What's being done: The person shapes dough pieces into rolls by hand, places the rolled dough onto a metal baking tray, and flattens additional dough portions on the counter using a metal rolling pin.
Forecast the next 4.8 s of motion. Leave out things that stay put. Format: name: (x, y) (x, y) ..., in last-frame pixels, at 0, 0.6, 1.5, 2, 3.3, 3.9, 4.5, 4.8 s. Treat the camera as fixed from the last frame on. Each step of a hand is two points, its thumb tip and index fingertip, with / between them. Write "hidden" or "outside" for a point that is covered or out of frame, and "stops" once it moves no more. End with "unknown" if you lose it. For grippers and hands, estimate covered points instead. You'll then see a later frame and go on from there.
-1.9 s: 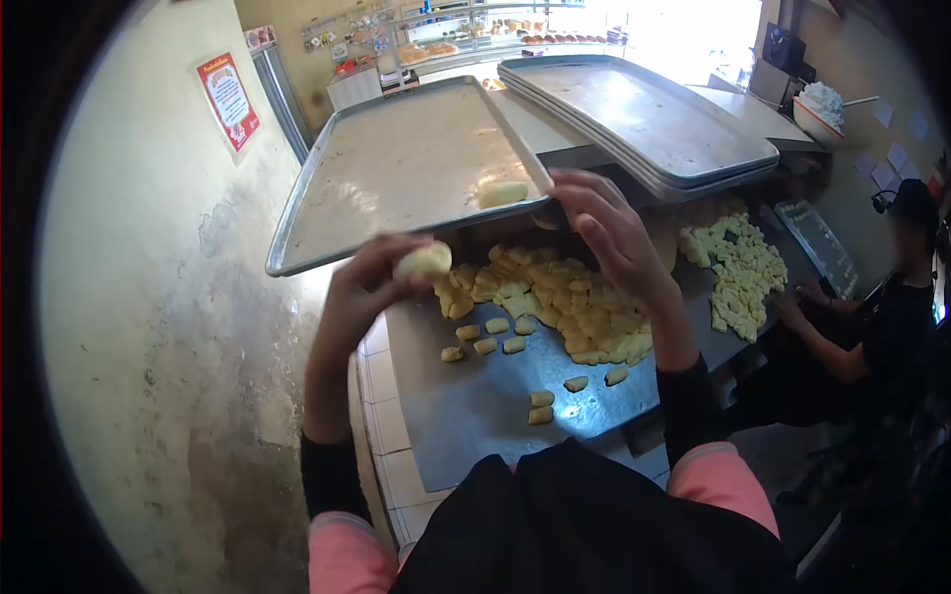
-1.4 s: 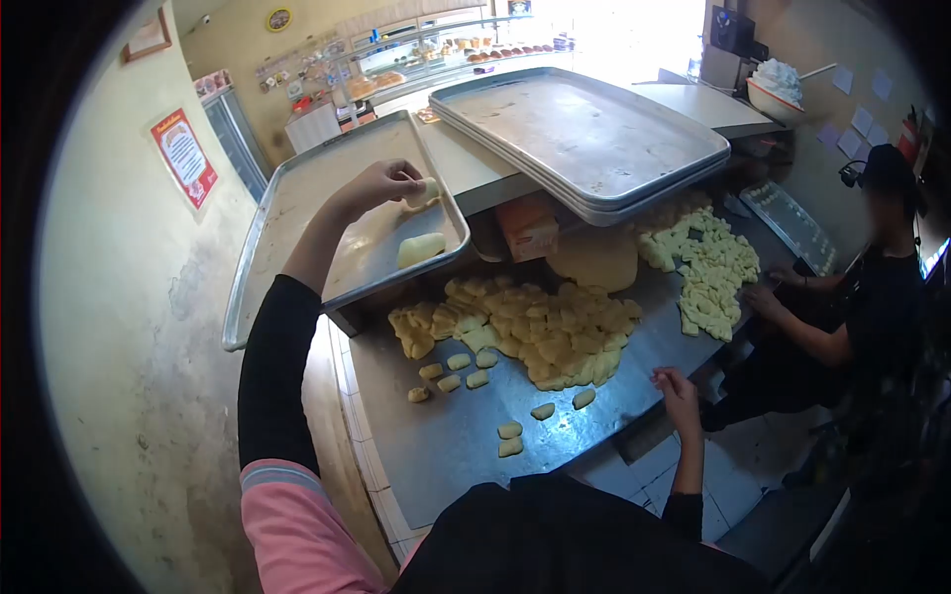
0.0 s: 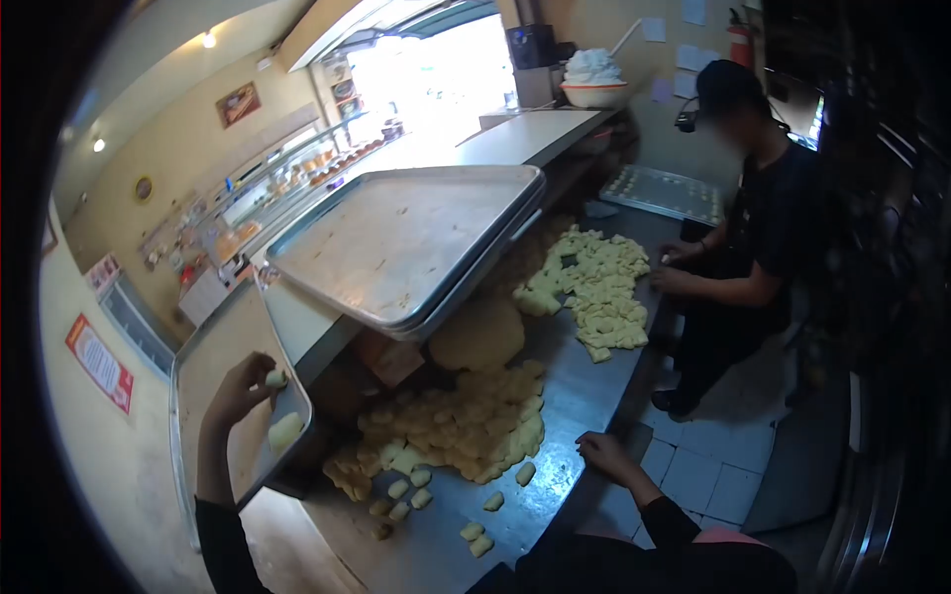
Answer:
rolled dough piece: (525, 474) (525, 474) (525, 474) (524, 474) (257, 334) (261, 341) stops
rolled dough piece: (471, 530) (471, 530) hidden hidden outside (202, 586) (246, 315) (258, 319)
left hand: (275, 390)/(269, 369) (270, 380)/(257, 351) (499, 533)/(478, 512) (485, 542)/(480, 525) outside/(399, 590) outside/(189, 588) (244, 307)/(247, 306) (255, 310)/(253, 307)
right hand: (582, 445)/(578, 444) (569, 428)/(565, 425) (548, 476)/(532, 463) (531, 482)/(520, 468) (254, 338)/(254, 327) (253, 350)/(239, 332) (434, 426)/(426, 416) (487, 446)/(482, 441)

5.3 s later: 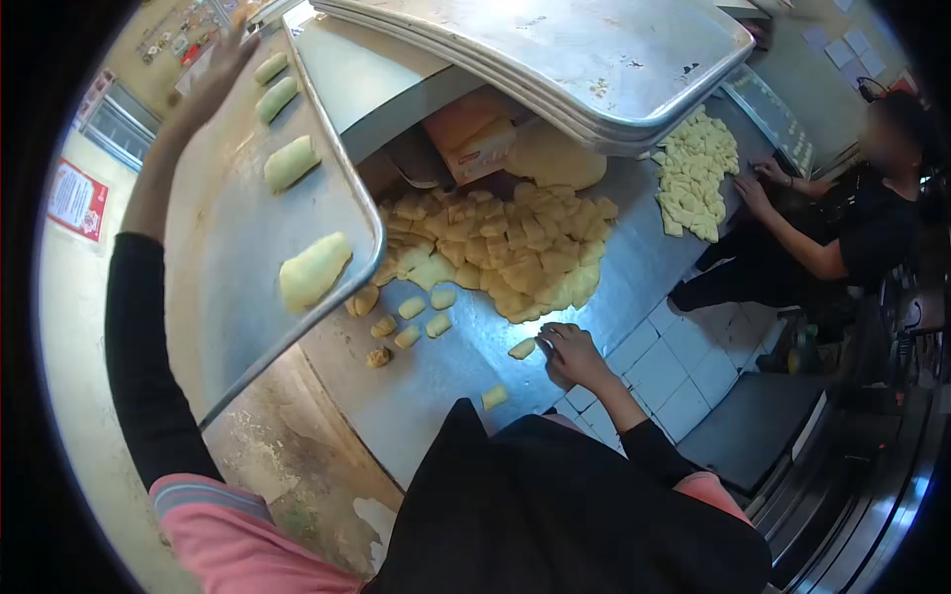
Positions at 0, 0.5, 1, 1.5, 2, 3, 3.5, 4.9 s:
rolled dough piece: (522, 349) (520, 341) (397, 307) (244, 51) (259, 59) (262, 53) stops
rolled dough piece: (495, 396) (495, 396) (504, 398) (390, 422) hidden (265, 34) hidden (256, 37)
left hand: (257, 44)/(243, 19) (475, 429)/(484, 403) (501, 403)/(499, 396) (383, 424)/(395, 414) unknown
right hand: (553, 351)/(543, 337) (521, 350)/(519, 347) (368, 439)/(322, 322) (231, 60)/(243, 42) (263, 50)/(256, 49) (270, 45)/(270, 41) (267, 36)/(265, 33) (259, 15)/(263, 10)

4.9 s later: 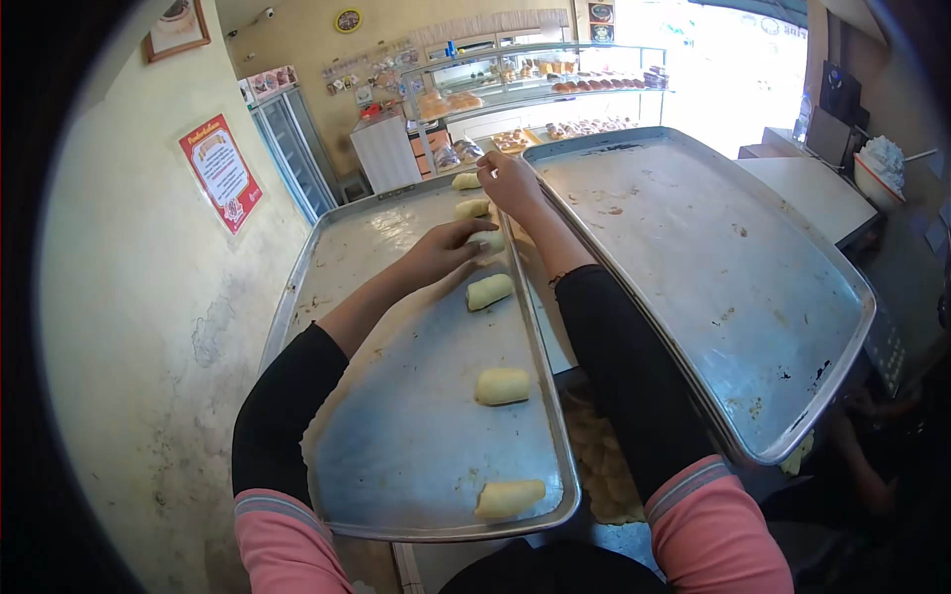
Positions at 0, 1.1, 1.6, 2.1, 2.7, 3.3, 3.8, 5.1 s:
rolled dough piece: (510, 499) (510, 499) (510, 499) (510, 499) (510, 499) (537, 497) (546, 504) (546, 504)
rolled dough piece: (502, 386) (502, 386) (502, 386) (518, 389) (522, 405) stops
rolled dough piece: (489, 291) (503, 305) (501, 317) stops
left hand: (485, 250)/(493, 230) (505, 317)/(512, 290) (500, 327)/(513, 284) (519, 414)/(528, 375) (521, 469)/(516, 410) (531, 521)/(534, 492) (494, 565)/(498, 512) (522, 474)/(525, 424)
right hand: (480, 170)/(482, 163) (476, 173)/(476, 172) (475, 176)/(476, 174) (475, 176)/(477, 171) (453, 145)/(447, 136) (760, 512)/(752, 507) (668, 583)/(657, 581) (591, 569)/(583, 562)

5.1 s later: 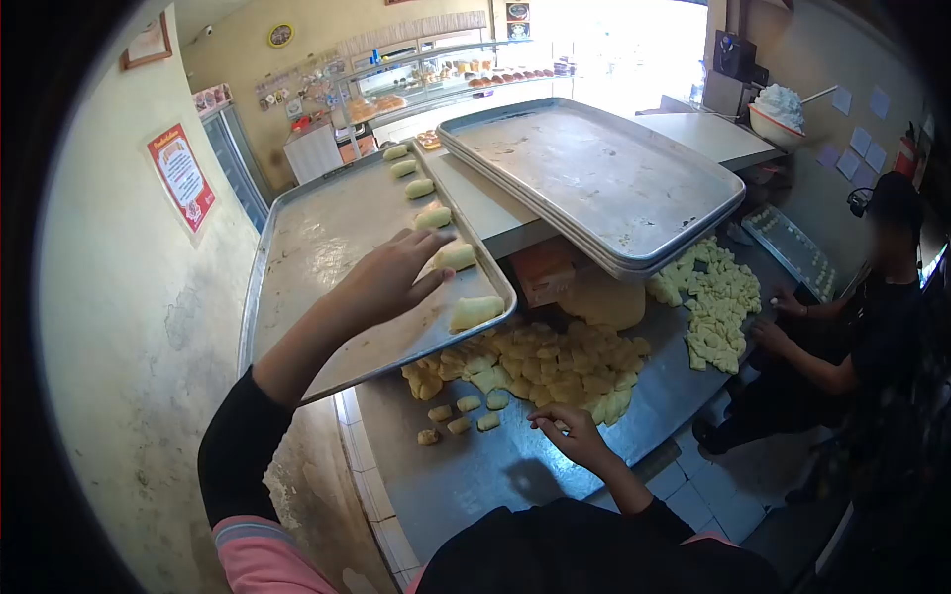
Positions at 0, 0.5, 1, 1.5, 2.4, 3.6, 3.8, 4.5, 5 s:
rolled dough piece: (496, 399) (496, 399) (496, 399) (496, 399) (496, 399) (494, 399) (465, 456) (342, 358) (347, 361)
rolled dough piece: (428, 437) (428, 437) (428, 437) (428, 437) (428, 437) (428, 434) (425, 431) (402, 443) (261, 471)
left hand: (449, 276)/(447, 246) (452, 274)/(458, 248) (443, 238)/(439, 217) (430, 234)/(433, 212) (417, 200)/(426, 180) (430, 441)/(426, 421) (439, 434)/(437, 428) (402, 448)/(402, 438) (256, 474)/(253, 470)
right hand: (540, 423)/(531, 419) (538, 415)/(531, 410) (541, 412)/(534, 411) (544, 404)/(538, 401) (558, 377)/(552, 374) (489, 409)/(496, 393) (467, 470)/(454, 451) (342, 369)/(336, 340) (335, 366)/(350, 348)

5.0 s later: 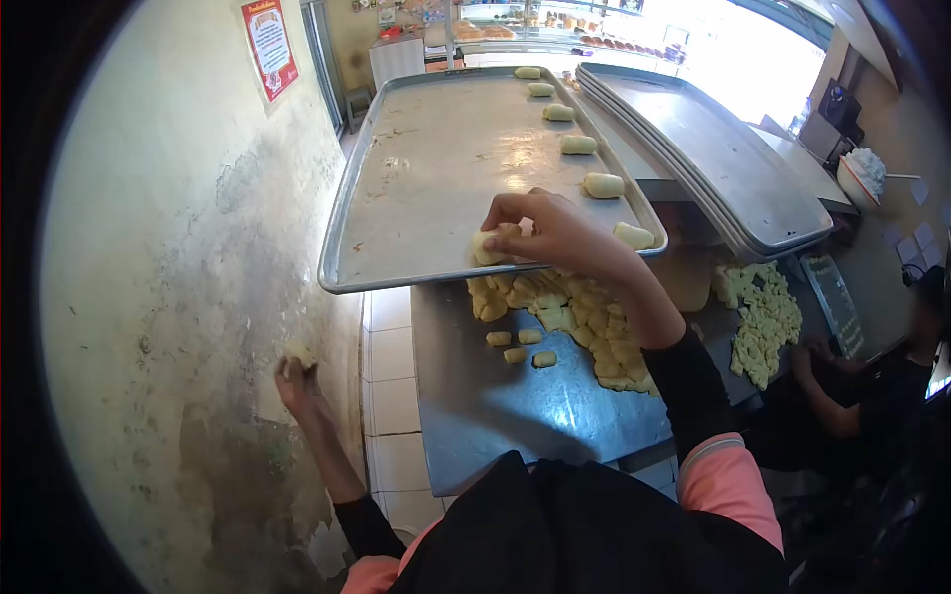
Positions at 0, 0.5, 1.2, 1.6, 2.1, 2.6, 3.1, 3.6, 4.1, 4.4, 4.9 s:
rolled dough piece: (299, 358) (468, 176) (493, 193) (491, 184) stops
rolled dough piece: (544, 359) (544, 359) (544, 359) (537, 361) (544, 382) (502, 118) (472, 144) stops
rolled dough piece: (514, 355) (514, 355) (514, 355) (514, 355) (514, 355) (480, 352) (442, 349) (347, 80) (482, 115) (474, 122) (472, 119)
left hand: (294, 360)/(288, 355) (465, 180)/(472, 167) (484, 192)/(485, 185) (488, 182)/(491, 174) (533, 398)/(547, 393) (530, 364)/(528, 342) (435, 351)/(444, 346) (359, 88)/(354, 70) (484, 119)/(480, 107) (468, 125)/(471, 114) (489, 132)/(499, 60)
right hand: (489, 246)/(498, 234) (564, 228)/(547, 170) (607, 337)/(594, 335) (544, 373)/(537, 357) (547, 389)/(536, 383) (489, 139)/(492, 111) (479, 153)/(468, 137) (485, 116)/(487, 78) (621, 135)/(620, 127) (636, 135)/(633, 128) (522, 328)/(523, 317)

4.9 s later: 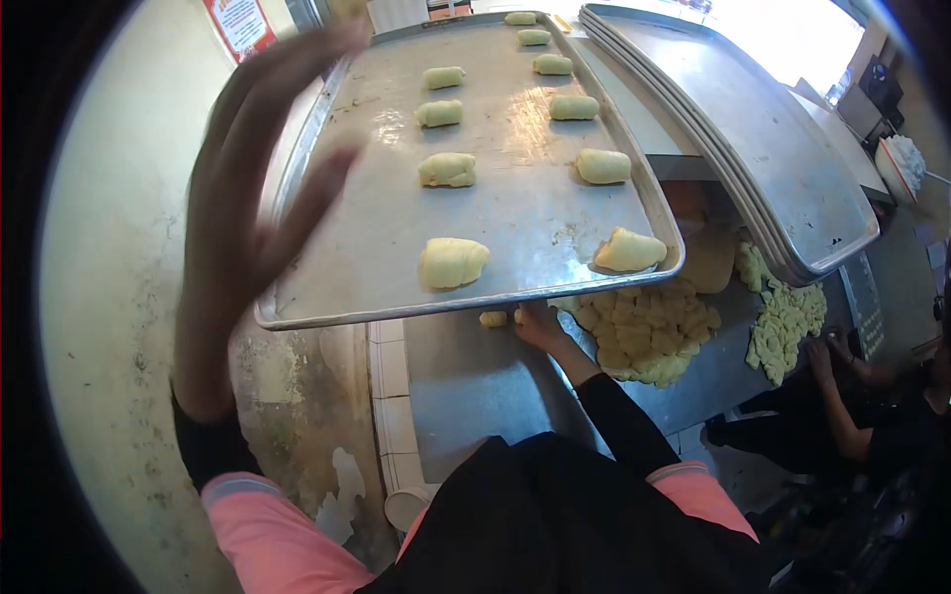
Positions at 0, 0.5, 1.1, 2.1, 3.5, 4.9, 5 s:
rolled dough piece: (520, 316) (532, 337) (434, 71) (433, 54) (453, 44) stops
rolled dough piece: (493, 318) hidden hidden (354, 359) (440, 19) (576, 46) (576, 46)
left hand: (358, 150)/(348, 25) (493, 330)/(498, 314) (457, 332)/(465, 322) (342, 359)/(354, 346) (440, 17)/(439, 8) (441, 153)/(482, 81) (512, 438)/(544, 413)
right hand: (518, 310)/(519, 297) (520, 353)/(517, 345) (442, 45)/(423, 74) (438, 62)/(427, 51) (655, 89)/(634, 87) (675, 256)/(667, 245) (648, 339)/(647, 325)

